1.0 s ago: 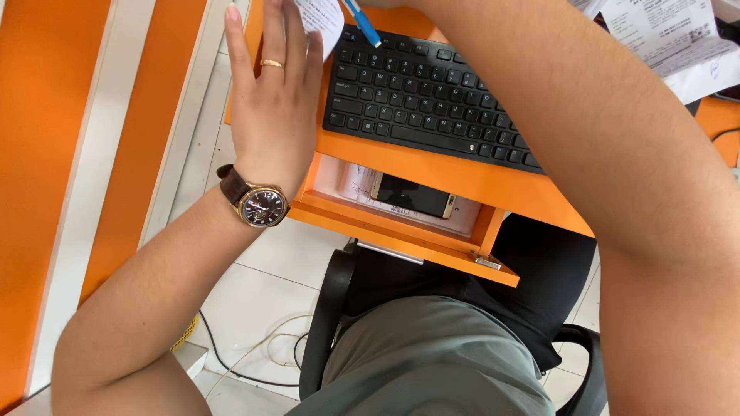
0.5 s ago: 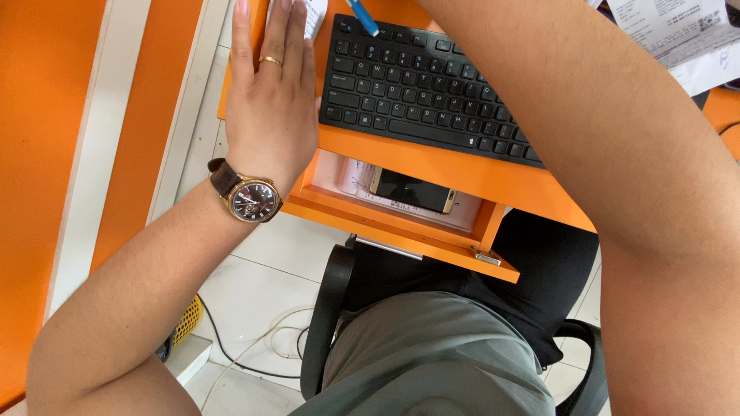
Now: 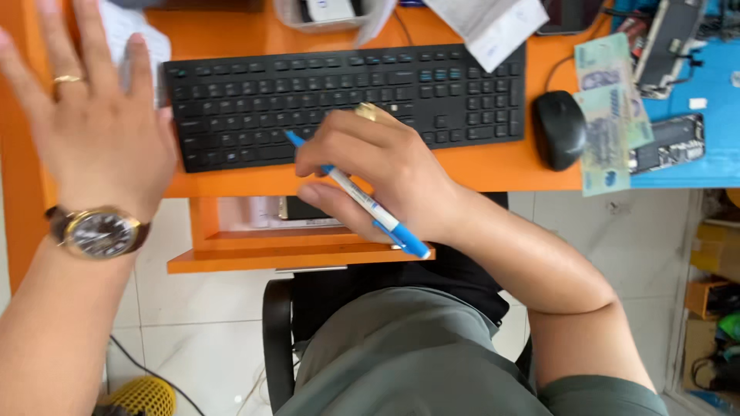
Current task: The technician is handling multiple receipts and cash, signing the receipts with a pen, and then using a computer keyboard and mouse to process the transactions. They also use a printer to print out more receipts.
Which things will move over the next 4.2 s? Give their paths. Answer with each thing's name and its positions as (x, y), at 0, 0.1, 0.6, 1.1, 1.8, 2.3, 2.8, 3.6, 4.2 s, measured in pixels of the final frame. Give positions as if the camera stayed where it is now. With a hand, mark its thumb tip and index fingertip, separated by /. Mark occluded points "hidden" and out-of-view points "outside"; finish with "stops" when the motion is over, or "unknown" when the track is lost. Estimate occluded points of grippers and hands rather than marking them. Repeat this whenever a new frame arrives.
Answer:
blue and white pen: (358, 194) (406, 181) (521, 124) stops
long printed receipt with handwriting: (491, 23) (491, 23) (491, 23) (452, 10) (437, 176) (469, 149) (404, 170) (415, 141) (410, 146)
white printed receipt: hidden hidden hidden (334, 59) (362, 182) (393, 187) (502, 156) (455, 251) hidden
left hand: (170, 124)/(140, 41) (163, 129)/(136, 50) (389, 36)/(330, 28) (307, 56)/(286, 87) (389, 191)/(374, 217) (457, 255)/(385, 126) (391, 179)/(396, 143) (399, 170)/(405, 121) (394, 173)/(382, 112)
right hand: (302, 183)/(307, 183) (375, 174)/(364, 152) (549, 117)/(523, 104) outside/(505, 7) (480, 182)/(479, 177) (517, 142)/(512, 148) (548, 144)/(564, 134) (493, 194)/(465, 182) (445, 209)/(456, 215)

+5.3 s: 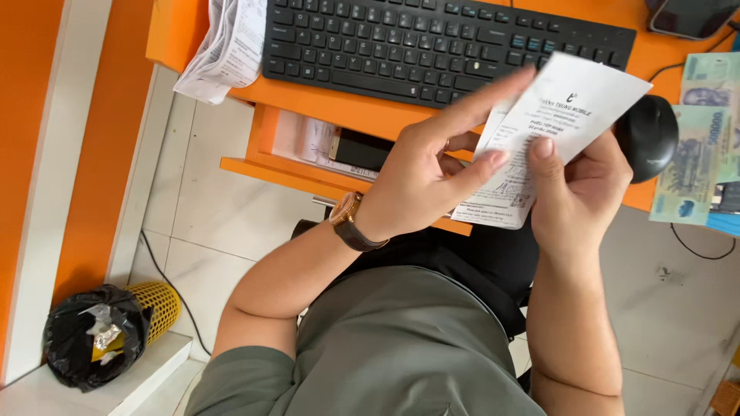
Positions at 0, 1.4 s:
long printed receipt with handwriting: (543, 139) (407, 97)
left hand: (507, 158)/(512, 77) (366, 58)/(453, 50)
right hand: (547, 145)/(546, 135) (619, 134)/(653, 100)

